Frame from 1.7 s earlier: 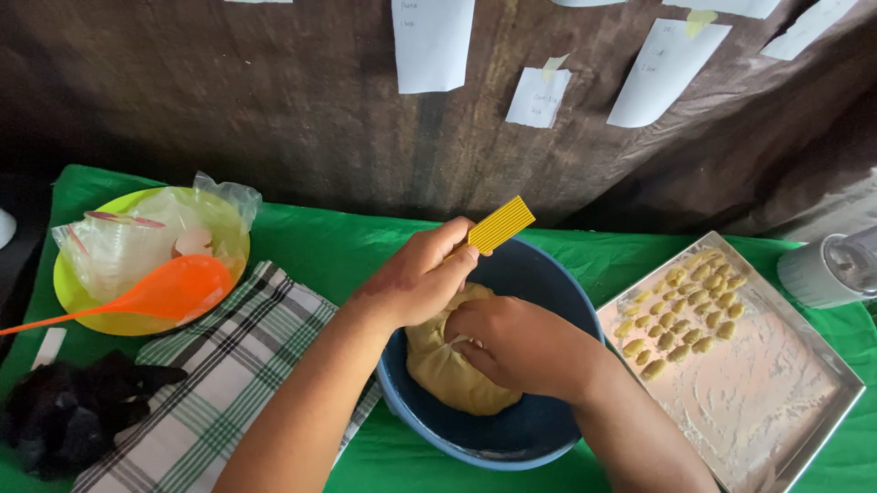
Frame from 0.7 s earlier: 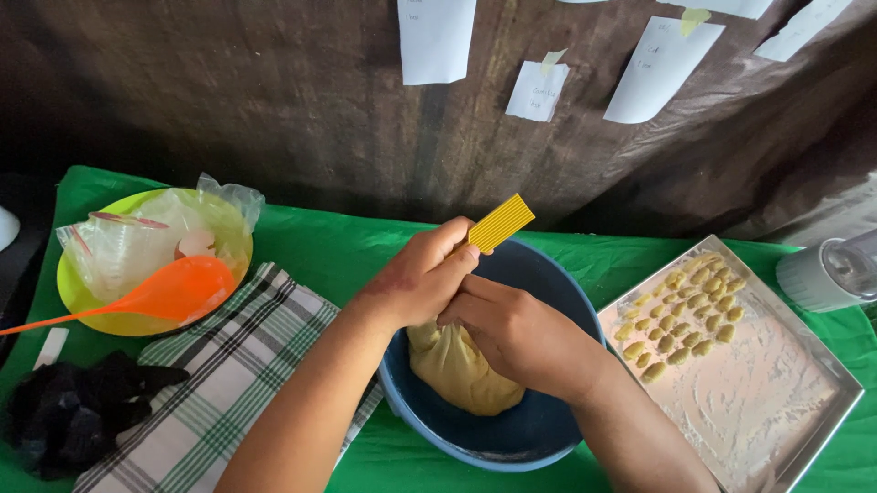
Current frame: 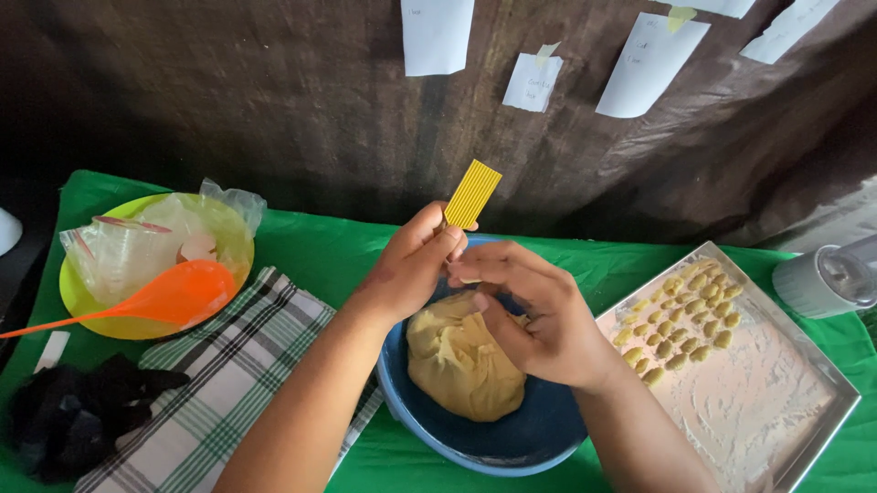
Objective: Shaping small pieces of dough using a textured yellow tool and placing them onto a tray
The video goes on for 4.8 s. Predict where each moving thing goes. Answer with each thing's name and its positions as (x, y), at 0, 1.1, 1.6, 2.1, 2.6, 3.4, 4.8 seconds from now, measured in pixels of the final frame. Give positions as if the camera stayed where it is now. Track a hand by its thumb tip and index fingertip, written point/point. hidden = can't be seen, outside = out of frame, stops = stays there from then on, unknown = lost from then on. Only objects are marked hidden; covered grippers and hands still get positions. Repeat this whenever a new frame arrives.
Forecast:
yellow ridged shaping tool: (471, 196) (482, 209) (491, 231) (491, 229) (501, 225) (507, 230) (509, 236)
small piece of dough: (471, 281) (519, 239) (504, 253) (503, 241) (486, 240) (487, 242) (494, 248)
left hand: (452, 229)/(469, 228) (464, 244)/(483, 235) (466, 263)/(484, 260) (470, 268)/(483, 262) (476, 255)/(495, 257) (485, 249)/(496, 264) (483, 253)/(500, 270)
right hand: (473, 292)/(448, 277) (506, 249)/(508, 221) (512, 248)/(491, 240) (510, 242)/(495, 225) (491, 248)/(499, 234) (494, 246)/(538, 196) (503, 245)/(516, 211)

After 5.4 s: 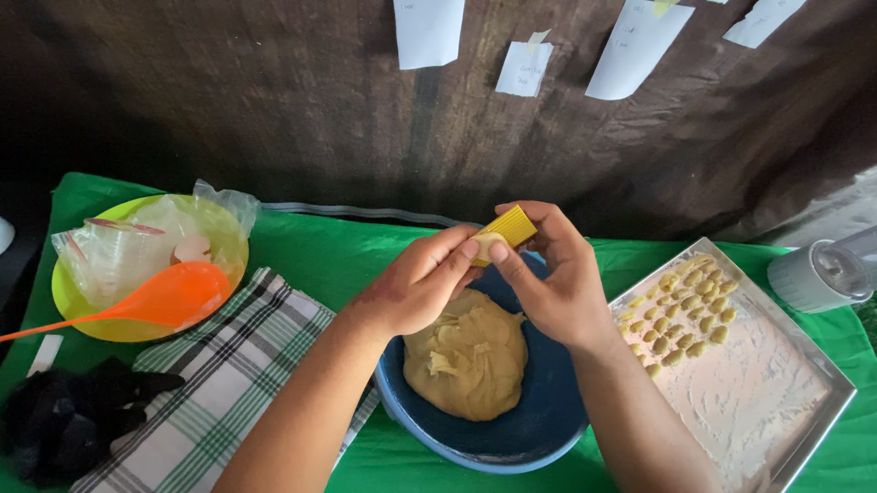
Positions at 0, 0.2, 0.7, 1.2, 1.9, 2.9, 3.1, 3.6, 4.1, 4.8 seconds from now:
left hand: (476, 236)/(500, 260) (468, 245)/(487, 269) (474, 249)/(493, 261) (474, 263)/(494, 266) (480, 274)/(490, 271) (484, 260)/(477, 290) (489, 258)/(478, 286) (489, 257)/(473, 286) (488, 268)/(489, 284) (468, 246)/(490, 264)
right hand: (493, 246)/(501, 211) (485, 257)/(499, 212) (481, 261)/(490, 208) (500, 241)/(493, 224) (495, 242)/(491, 232) (495, 238)/(489, 239) (512, 229)/(493, 239) (495, 248)/(494, 238) (496, 250)/(498, 241) (481, 262)/(496, 210)

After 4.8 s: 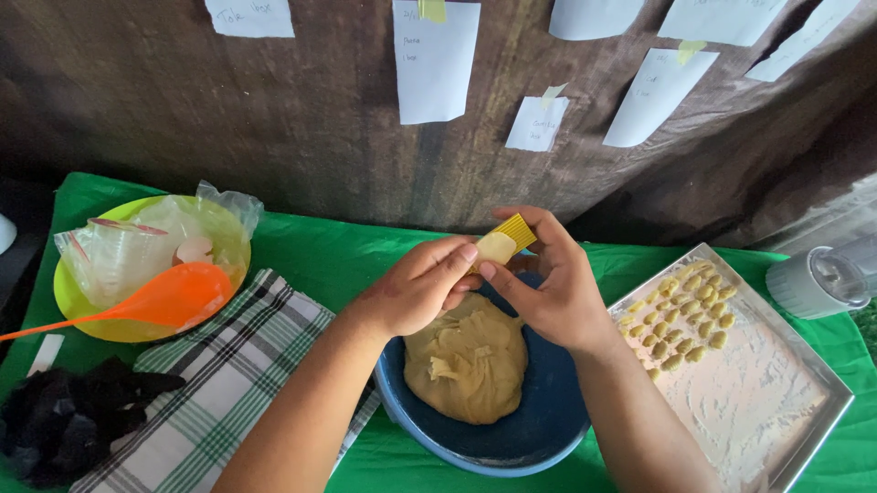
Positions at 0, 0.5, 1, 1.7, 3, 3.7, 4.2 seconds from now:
left hand: (470, 249)/(492, 267) (476, 257)/(477, 277) (469, 257)/(489, 257) (488, 270)/(485, 290) (485, 255)/(477, 282) (491, 276)/(494, 279) (487, 248)/(477, 287)
right hand: (483, 265)/(498, 213) (480, 271)/(493, 210) (492, 268)/(490, 213) (502, 248)/(500, 234) (505, 245)/(496, 230) (512, 238)/(495, 240) (502, 246)/(498, 240)

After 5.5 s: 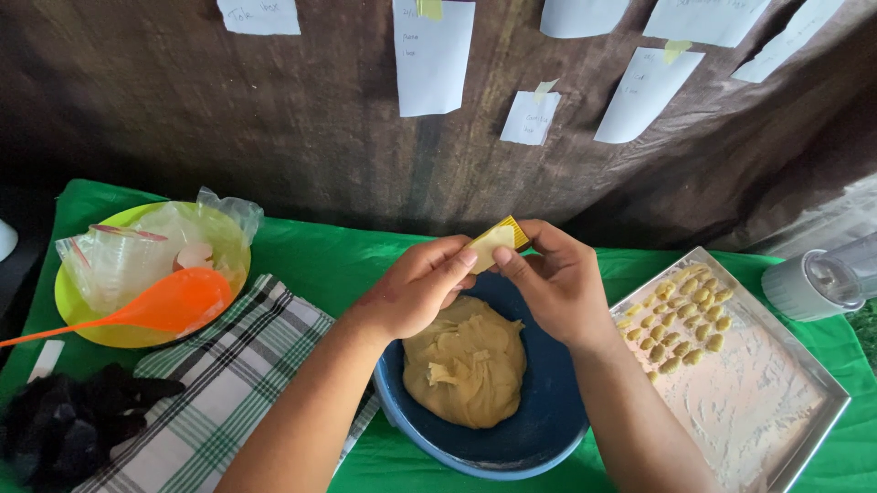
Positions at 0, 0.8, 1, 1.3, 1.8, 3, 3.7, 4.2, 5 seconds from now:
left hand: (474, 247)/(476, 282) (489, 267)/(476, 293) (481, 262)/(468, 293) (482, 268)/(468, 293) (486, 258)/(470, 297) (481, 260)/(460, 295) (475, 252)/(470, 280) (485, 268)/(480, 283) (485, 279)/(483, 287)
right hand: (492, 249)/(490, 236) (491, 247)/(489, 245) (498, 242)/(490, 247) (506, 247)/(496, 244) (494, 250)/(494, 249) (506, 244)/(495, 240) (530, 228)/(501, 240) (498, 245)/(490, 235) (504, 239)/(500, 231)

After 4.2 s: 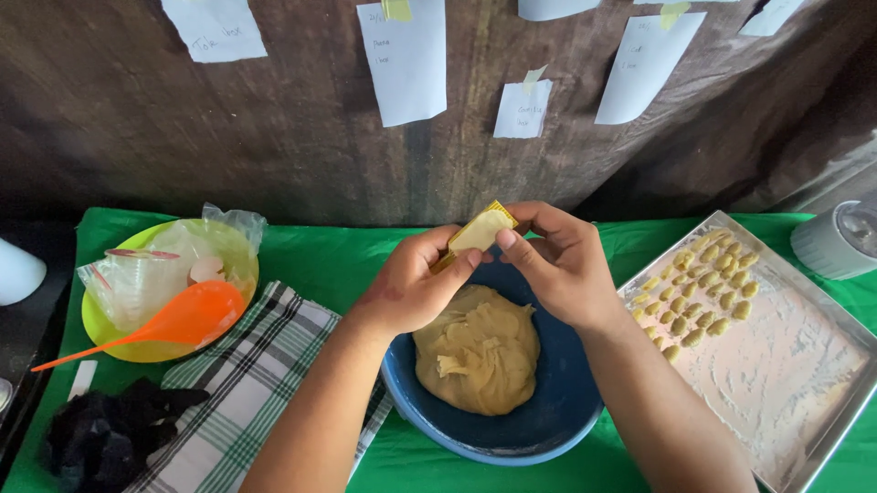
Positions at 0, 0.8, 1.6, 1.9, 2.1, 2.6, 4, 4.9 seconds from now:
left hand: (481, 255)/(478, 271) (483, 267)/(481, 275) (482, 266)/(483, 272) (477, 257)/(478, 265) (480, 259)/(481, 264) (479, 262)/(483, 263) (471, 259)/(484, 266) (463, 234)/(465, 272)
right hand: (492, 231)/(484, 221) (499, 225)/(495, 216) (523, 210)/(500, 223) (485, 236)/(482, 222) (492, 229)/(482, 224) (512, 219)/(490, 218) (477, 262)/(485, 198) (496, 250)/(477, 198)

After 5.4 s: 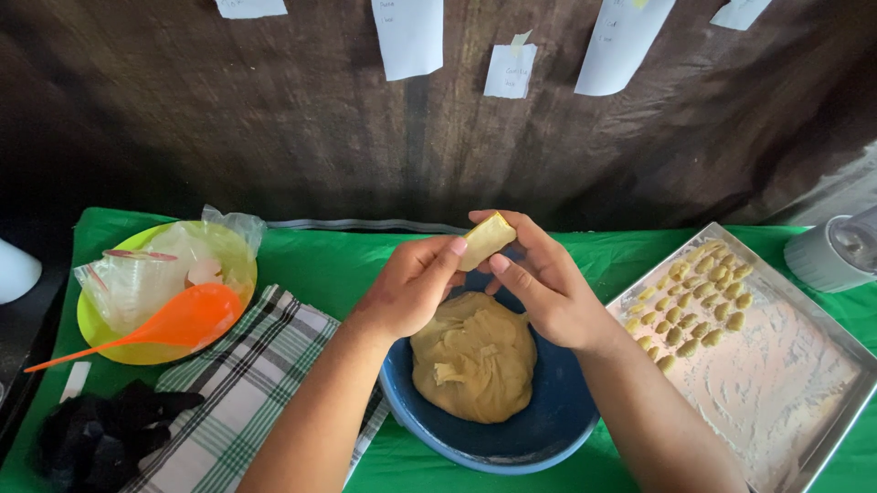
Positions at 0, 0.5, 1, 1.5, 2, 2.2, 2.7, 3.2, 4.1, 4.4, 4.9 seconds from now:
left hand: (462, 232)/(472, 272) (471, 253)/(461, 281) (470, 263)/(471, 279) (477, 276)/(493, 286) (474, 258)/(478, 276) (483, 262)/(493, 261) (476, 260)/(487, 262) (468, 250)/(474, 262) (464, 244)/(465, 270) (457, 246)/(462, 275) (455, 259)/(492, 246)
right hand: (494, 259)/(473, 213) (486, 264)/(482, 204) (513, 235)/(496, 207) (527, 216)/(500, 228) (513, 228)/(500, 229) (514, 224)/(498, 233) (545, 220)/(518, 190) (525, 235)/(513, 178) (478, 269)/(483, 200) (492, 255)/(487, 204) (524, 229)/(500, 200)

